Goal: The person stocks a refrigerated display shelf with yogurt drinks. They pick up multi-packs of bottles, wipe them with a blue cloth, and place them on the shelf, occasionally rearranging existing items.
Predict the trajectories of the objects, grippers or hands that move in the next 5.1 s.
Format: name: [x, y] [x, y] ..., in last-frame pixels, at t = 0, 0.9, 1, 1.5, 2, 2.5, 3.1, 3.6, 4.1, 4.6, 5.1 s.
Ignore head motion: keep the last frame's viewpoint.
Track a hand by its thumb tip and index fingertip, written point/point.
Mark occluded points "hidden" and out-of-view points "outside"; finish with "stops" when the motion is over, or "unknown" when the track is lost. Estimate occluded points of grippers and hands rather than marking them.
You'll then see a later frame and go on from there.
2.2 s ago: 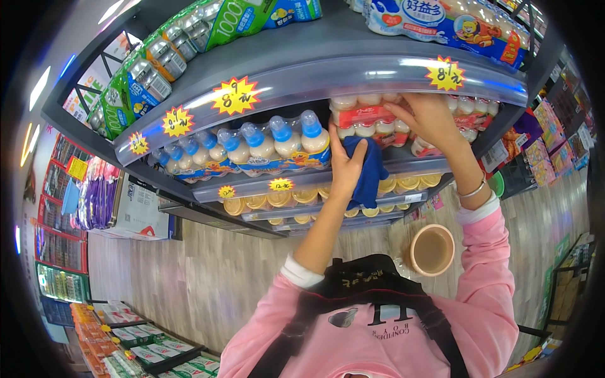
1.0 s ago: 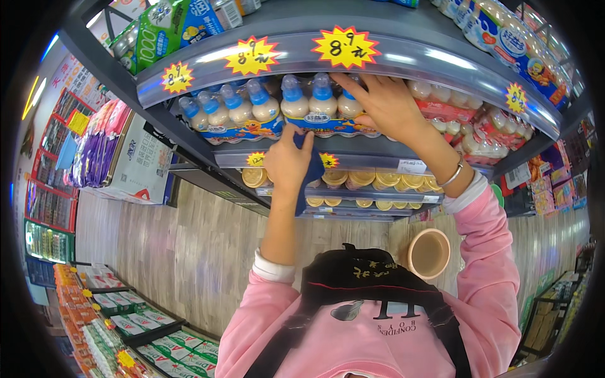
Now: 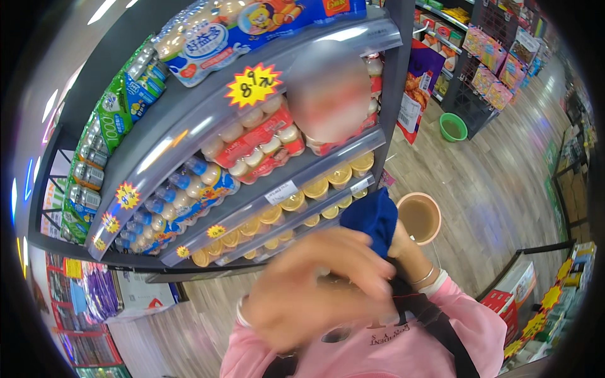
blue cloth: [371, 217] [409, 220] [409, 215] [376, 151] [388, 138] [388, 156] [440, 220] [334, 37] [363, 214] [400, 226] [358, 193]
red-label yogurt drink multipack: [333, 93] [348, 88] [344, 90] [332, 105] [335, 104] [335, 109] [343, 141] outside outside outside outside
red-label yogurt drink multipack: [340, 138] [340, 138] [340, 138] [340, 138] [340, 138] [340, 138] [340, 138] [340, 138] [340, 138] [341, 110] [334, 114]
left hand: [358, 295]/[386, 275] [344, 109]/[338, 68] [336, 117]/[331, 79] [321, 135]/[290, 109] [302, 112]/[295, 117] [300, 130]/[305, 128] [289, 265]/[213, 176] outside outside [352, 106]/[338, 71] [341, 87]/[322, 83]
right hand: [374, 208]/[357, 211] [410, 198]/[397, 201] [409, 193]/[396, 196] [384, 115]/[359, 122] [399, 105]/[378, 114] [388, 128]/[366, 125] [454, 141]/[400, 130] [330, 1]/[317, 14] [362, 204]/[356, 203] [402, 218]/[393, 219] [366, 181]/[353, 178]

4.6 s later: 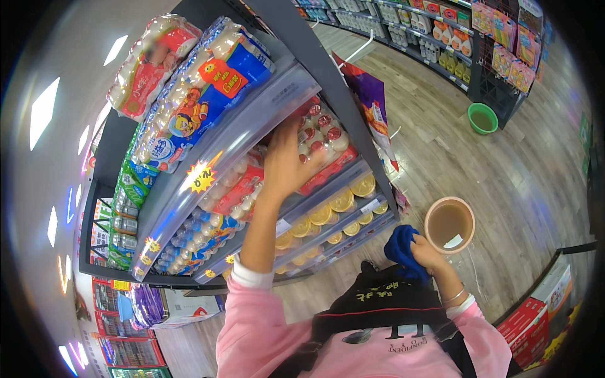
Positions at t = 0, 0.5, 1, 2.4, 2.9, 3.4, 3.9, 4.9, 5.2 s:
blue cloth: [403, 250] [351, 222] [350, 211] [324, 260] [353, 239] [381, 247] [307, 139] [262, 178] [262, 178]
red-label yogurt drink multipack: [320, 147] [321, 148] [327, 155] [100, 164] [108, 166] stops
left hand: [320, 148]/[301, 115] [315, 125]/[302, 122] [330, 171]/[312, 146] [82, 174]/[94, 166] [102, 207]/[93, 199] [323, 180]/[323, 168] [306, 205]/[305, 192] [317, 204]/[308, 193] [319, 202]/[310, 192]
right hand: [405, 243]/[396, 243] [358, 211]/[349, 207] [361, 180]/[340, 184] [357, 206]/[334, 217] [370, 216]/[355, 220] [390, 232]/[378, 234] [292, 165]/[307, 164] [292, 87]/[298, 84] [311, 78]/[310, 82]

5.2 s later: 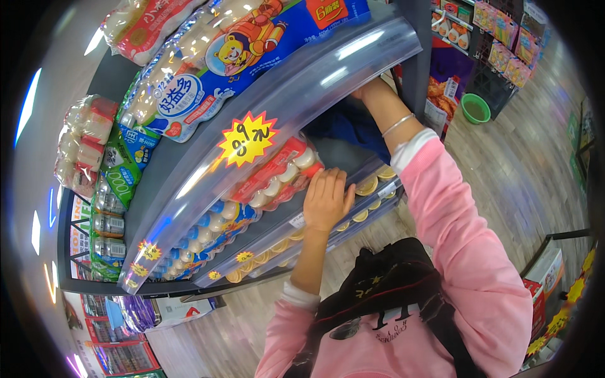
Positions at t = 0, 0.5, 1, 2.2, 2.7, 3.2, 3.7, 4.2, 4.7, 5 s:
red-label yogurt drink multipack: hidden [352, 120] [387, 159] [114, 227] [121, 208] stops
left hand: [351, 184]/[343, 173] [350, 186]/[342, 173] [353, 199]/[337, 179] [121, 266]/[110, 263] [142, 277]/[125, 281] [300, 244]/[290, 233] [334, 249]/[335, 243] [364, 242]/[368, 238] stops
right hand: [342, 50]/[334, 55] [355, 115]/[349, 118] [413, 193]/[405, 184] [154, 257]/[119, 203] [255, 240]/[251, 234] [332, 76]/[334, 64] [341, 65]/[344, 57] [322, 99]/[326, 88] [333, 66]/[336, 55] [328, 85]/[332, 72]

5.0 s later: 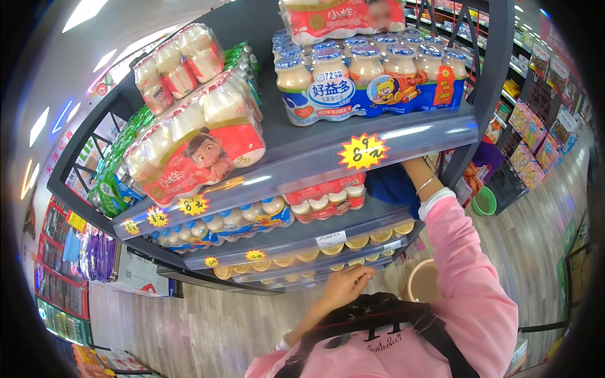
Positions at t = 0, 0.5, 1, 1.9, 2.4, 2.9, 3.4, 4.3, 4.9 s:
blue cloth: [390, 186] [390, 186] [390, 186] [390, 186] [390, 186] [390, 186] [390, 186] [373, 194] [381, 187]
red-label yogurt drink multipack: hidden [396, 168] [404, 170] [398, 174] [412, 204] [389, 278] [107, 256] [104, 154] [104, 154]
left hand: [371, 276]/[374, 272] [378, 273]/[382, 270] [382, 264]/[388, 263] [397, 208]/[365, 180] [394, 240]/[380, 220] [393, 323]/[349, 281] [117, 313]/[113, 286] [120, 223]/[116, 211] [322, 236]/[324, 233]
right hand: [387, 138]/[393, 129] [391, 119]/[398, 114] [410, 114]/[414, 116] [403, 181]/[426, 160] [426, 222]/[416, 213] [417, 302]/[409, 259] [357, 338]/[335, 325] [370, 195]/[365, 173] [360, 140]/[358, 137]

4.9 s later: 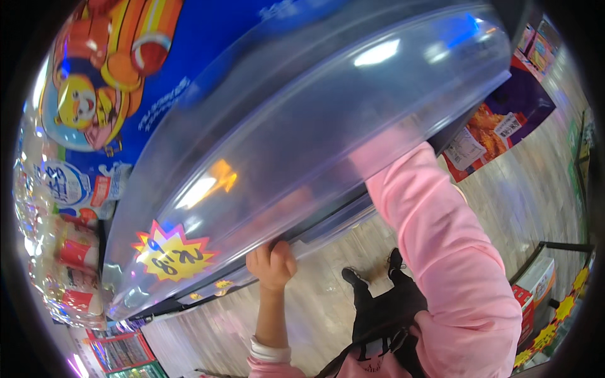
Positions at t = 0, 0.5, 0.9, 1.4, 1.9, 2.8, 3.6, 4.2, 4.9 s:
blue cloth: [330, 165] [340, 152] [347, 142] [345, 161] [342, 179] [432, 287] hidden hidden [313, 213]
left hand: [282, 245]/[282, 242] [288, 236]/[288, 235] [288, 235]/[287, 233] [288, 241]/[288, 240] [288, 238]/[287, 235] [292, 235]/[289, 233] [301, 239]/[296, 234] [292, 237]/[289, 232] [257, 252]/[252, 246]
right hand: [298, 89]/[297, 85] [333, 78]/[334, 78] [328, 88]/[337, 75] [333, 103]/[329, 92] [339, 157]/[324, 163] [439, 231]/[431, 230] [354, 112]/[350, 104] [329, 136]/[310, 132] [287, 241]/[282, 230]

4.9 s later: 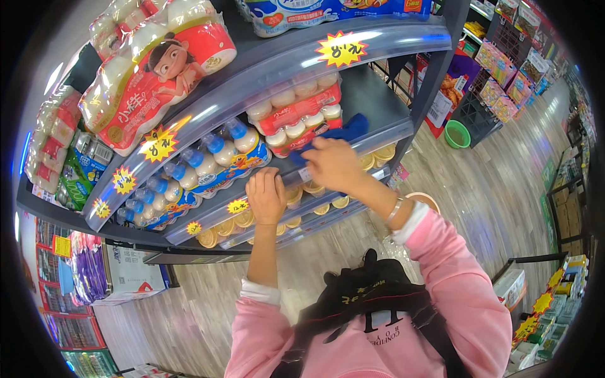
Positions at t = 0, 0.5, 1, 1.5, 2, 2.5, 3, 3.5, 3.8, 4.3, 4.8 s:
blue cloth: [345, 132] [348, 151] [272, 264] [236, 301] [218, 314] [226, 298] [239, 274] [419, 278] [345, 207] [323, 277] [319, 277]
red-label yogurt drink multipack: [52, 138] [52, 138] [52, 138] [52, 138] [42, 162] [190, 309] [316, 280] [349, 221] [368, 266] [398, 121] [378, 114]
left hand: [278, 177]/[276, 170] [298, 181]/[289, 170] [263, 257]/[277, 242] [256, 296]/[252, 290] [216, 303]/[220, 299] [175, 304]/[180, 279] [249, 286]/[273, 259] [390, 305]/[388, 276] [349, 202]/[326, 195] [302, 260]/[308, 257] [298, 263]/[306, 268]
right hand: [311, 166]/[307, 158] [349, 176]/[340, 163] [255, 117]/[193, 62] unknown

